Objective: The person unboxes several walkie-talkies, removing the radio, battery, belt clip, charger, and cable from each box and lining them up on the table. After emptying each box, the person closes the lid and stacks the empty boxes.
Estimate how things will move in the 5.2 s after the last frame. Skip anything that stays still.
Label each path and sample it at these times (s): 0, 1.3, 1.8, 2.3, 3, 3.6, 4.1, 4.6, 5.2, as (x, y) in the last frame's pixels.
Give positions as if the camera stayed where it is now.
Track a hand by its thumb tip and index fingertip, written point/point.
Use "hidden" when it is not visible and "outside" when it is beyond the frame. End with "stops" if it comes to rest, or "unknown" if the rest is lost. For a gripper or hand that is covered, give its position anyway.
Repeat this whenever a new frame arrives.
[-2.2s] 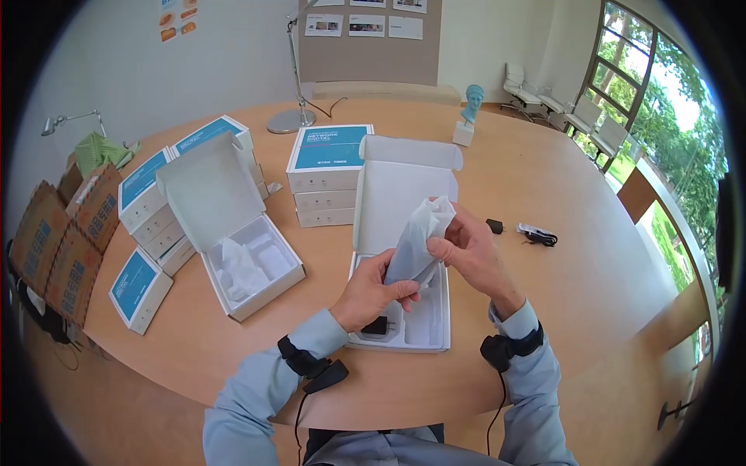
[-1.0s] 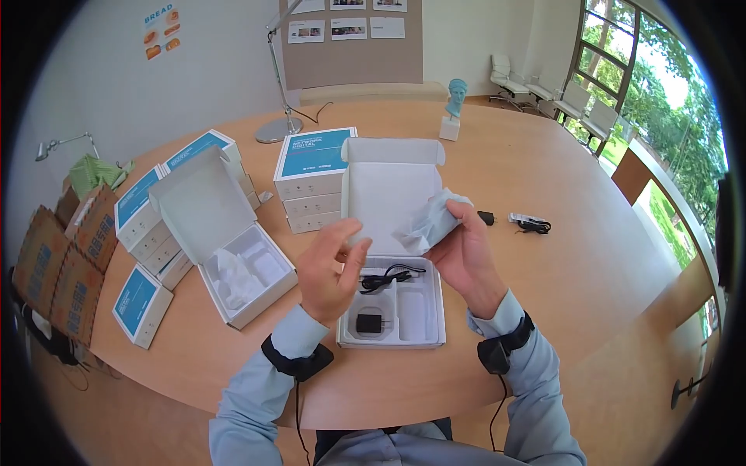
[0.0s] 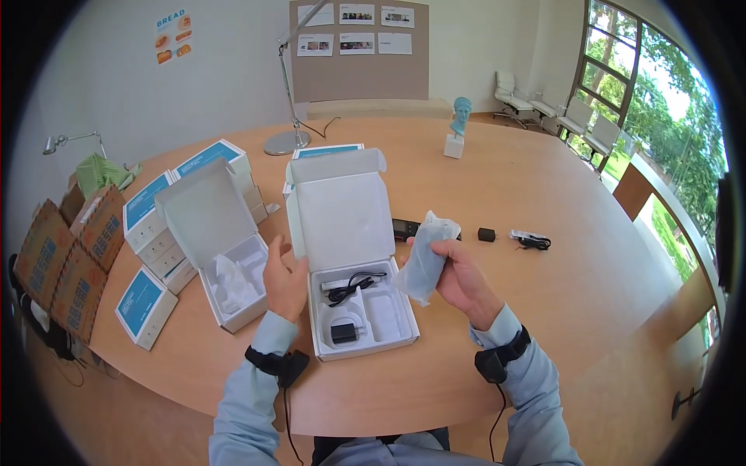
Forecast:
open white cardboard box: (352, 263) (343, 249) stops
translucent white plastic bag: (425, 259) (363, 231) (378, 254) (371, 234) (380, 265) (353, 302) (317, 279) stops
black walkie-talkie: (425, 261) (365, 224) (388, 242) (401, 219) (396, 228) (404, 226) (392, 236) (389, 240) (401, 247)
black battery with belt clip: hidden hidden hidden (424, 224) (409, 236) (416, 225) (405, 234) (401, 237) (410, 247)
left hand: (301, 262)/(290, 239) (375, 248)/(376, 231) (390, 279)/(383, 245) (367, 261)/(365, 225) (378, 277)/(383, 238) (355, 316)/(356, 277) (370, 265)/(379, 218) (368, 267)/(378, 222) (381, 284)/(394, 238)
right hand: (436, 242)/(422, 230) (374, 253)/(372, 233) (408, 233)/(407, 219) (435, 213)/(428, 207) (436, 207)/(426, 212) (440, 212)/(427, 215) (429, 218)/(412, 220) (426, 216)/(410, 221) (403, 223)/(396, 229)

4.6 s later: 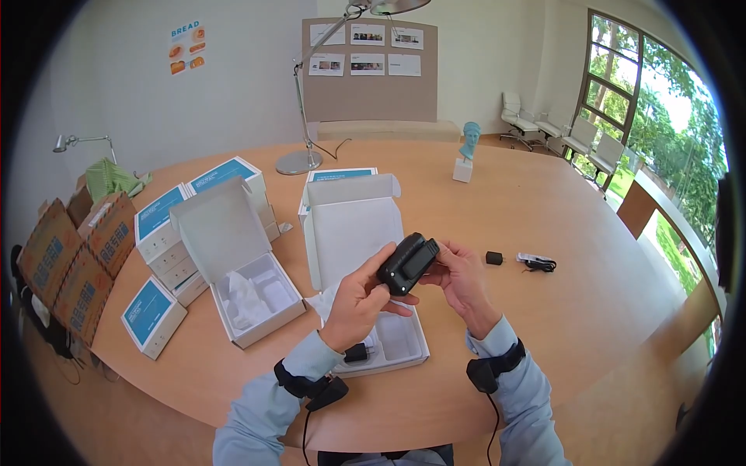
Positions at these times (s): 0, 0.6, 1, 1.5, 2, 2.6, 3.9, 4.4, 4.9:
translucent white plastic bag: (325, 302) (325, 302) (325, 302) (325, 302) (325, 302) (325, 302) (325, 302) (325, 302) (354, 296)
black walkie-talkie: (404, 263) (416, 271) (404, 271) (406, 275) (382, 254) (366, 253) (388, 272) (405, 262) (425, 273)
black battery with belt clip: (417, 261) (421, 272) (409, 275) (410, 280) (419, 268) (462, 272) (456, 286) (466, 281) (466, 281)
left hand: (385, 290)/(395, 246) (396, 306)/(411, 262) (391, 300)/(396, 259) (392, 303)/(400, 265) (369, 264)/(366, 247) (376, 270)/(361, 239) (393, 276)/(389, 263) (394, 279)/(395, 271) (342, 314)/(335, 295)
right hand: (440, 241)/(424, 245) (419, 248)/(411, 253) (424, 250)/(416, 251) (426, 255)/(413, 254) (439, 245)/(428, 241) (466, 261)/(455, 260) (450, 278)/(453, 265) (412, 286)/(418, 244) (439, 290)/(432, 260)

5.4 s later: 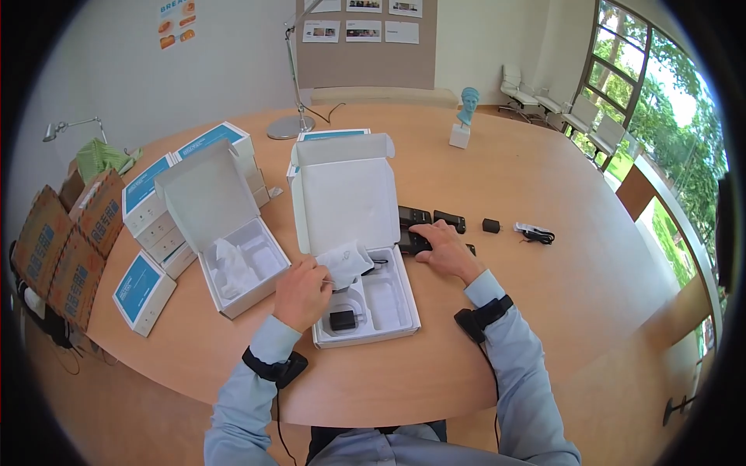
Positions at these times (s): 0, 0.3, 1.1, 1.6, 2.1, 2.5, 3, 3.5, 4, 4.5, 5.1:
translucent white plastic bag: (344, 263) (337, 266) (327, 241) (322, 237) (300, 225) (292, 219) (306, 231) (311, 235) (294, 221) (295, 230) (299, 234)
black charger plug: (342, 320) (342, 320) (342, 320) (321, 323) (489, 241) (487, 251) stops
bundled black cable with strap: (373, 266) (373, 266) (373, 266) (373, 266) (373, 266) (373, 266) (307, 287) (309, 286) (300, 265) (319, 271) (323, 266)
left hand: (326, 285)/(324, 285) (319, 288)/(316, 287) (314, 269)/(313, 268) (314, 266)/(312, 264) (299, 253)/(298, 252) (292, 250)/(291, 249) (303, 258)/(302, 259) (301, 258)/(300, 260) (291, 250)/(291, 251) stops
right hand: (420, 258)/(415, 229) (426, 264)/(418, 233) (428, 246)/(425, 226) (334, 326)/(331, 311) (492, 248)/(486, 234) (478, 240)/(476, 225) (332, 279)/(331, 276) (335, 284)/(333, 275) (329, 263)/(329, 257) (343, 271)/(338, 258) (360, 271)/(360, 257)

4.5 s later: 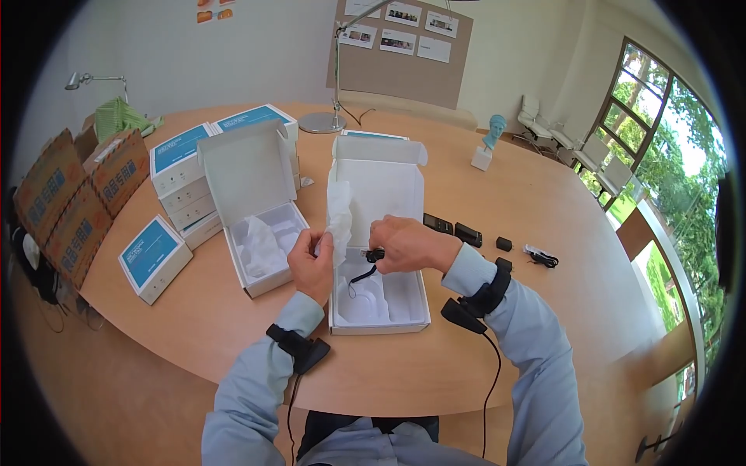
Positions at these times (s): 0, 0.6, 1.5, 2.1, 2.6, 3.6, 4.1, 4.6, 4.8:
open white cardboard box: (378, 239) (378, 239) (378, 239) (378, 239) (378, 239) (378, 245) (351, 187) (262, 188) (256, 200)
open white cardboard box: (256, 213) (256, 213) (256, 213) (256, 213) (256, 213) (256, 213) (256, 213) (287, 281) (284, 296)
translucent white plastic bag: (339, 218) (341, 223) (336, 217) (338, 220) (388, 232) (378, 288) (245, 313) stops
bundled black cable with strap: (373, 256) (381, 252) (546, 283) (538, 277) (537, 275) (544, 281) stops
left hand: (328, 234)/(328, 238) (329, 236)/(328, 239) (327, 234)/(327, 238) (328, 234)/(329, 238) (362, 252)/(362, 250) (386, 277)/(364, 277) (214, 224)/(214, 225) (235, 236)/(229, 221) (228, 250)/(231, 236)
right hand: (381, 262)/(376, 250) (398, 264)/(399, 251) (549, 288)/(551, 283) (539, 286)/(540, 275) (538, 276)/(539, 262) (420, 294)/(417, 293) (418, 229)/(411, 228) (317, 213)/(318, 211) (311, 229)/(312, 227)

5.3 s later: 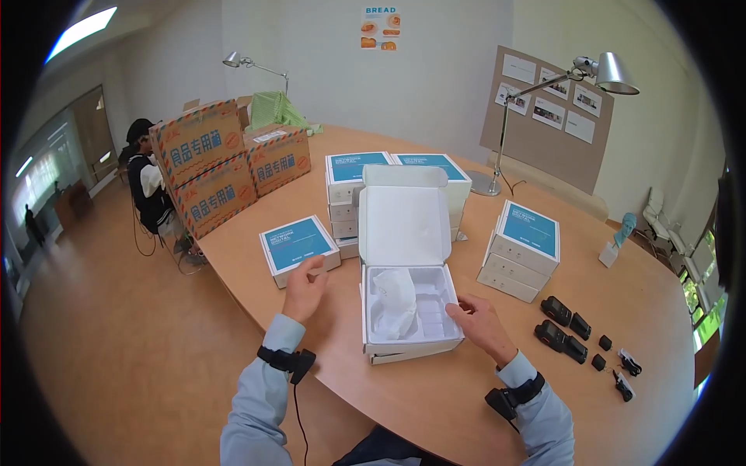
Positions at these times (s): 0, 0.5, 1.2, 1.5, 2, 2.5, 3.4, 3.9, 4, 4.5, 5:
open white cardboard box: (407, 266) (406, 272) (402, 293) (396, 292) stops
white box with blue lid: (298, 248) (274, 277) (255, 287) (303, 251) (389, 138) (360, 157) (361, 158) (341, 158) (330, 159) (286, 166) (279, 167)
stack of blue-and-white boxes: (347, 204) (347, 204) (347, 204) (347, 204) (347, 204) (347, 204) (356, 208) (340, 214) (328, 215) (293, 224) (290, 226)
stack of blue-and-white boxes: (437, 181) (437, 181) (437, 181) (437, 181) (437, 181) (437, 181) (434, 187) (412, 177) (401, 176) (367, 176) (351, 166)
left hand: (328, 279)/(326, 260) (265, 303)/(255, 292) (224, 313)/(227, 307) (251, 277)/(261, 273) (357, 134)/(353, 147) (336, 152)/(335, 162) (315, 212)/(326, 220) (307, 212)/(321, 218) (297, 213)/(312, 217) (254, 226)/(264, 222) (254, 219)/(237, 209)
right hand: (451, 309)/(451, 303) (447, 324)/(444, 315) (449, 341)/(447, 328) (465, 313)/(474, 293) (445, 139)/(433, 147) (394, 154)/(396, 169) (473, 204)/(464, 213) (449, 198)/(434, 208) (440, 196)/(424, 207) (409, 194)/(386, 205) (439, 224)/(442, 224)

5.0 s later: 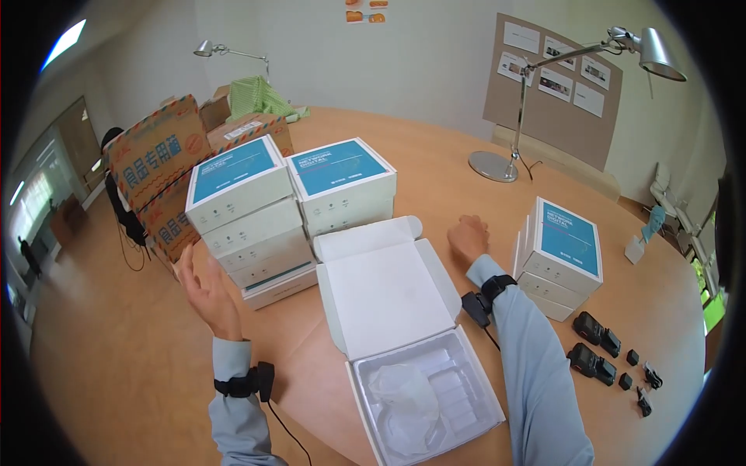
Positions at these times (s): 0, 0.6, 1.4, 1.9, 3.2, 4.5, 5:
white box with blue lid: (238, 179) (240, 175) (237, 173) (236, 172) (235, 183) (229, 144) (230, 140)
left hand: (212, 258)/(193, 245) (234, 221)/(230, 181) (213, 167)/(209, 167) (213, 166)/(209, 166) (192, 236)/(184, 198) (159, 150)/(158, 137) (164, 144)/(163, 130)
right hand: (455, 228)/(458, 226) (461, 246)/(458, 243) (328, 156)/(322, 154) (256, 172)/(255, 170) (295, 186)/(277, 157) (266, 72)/(265, 85) (262, 64)/(277, 84)

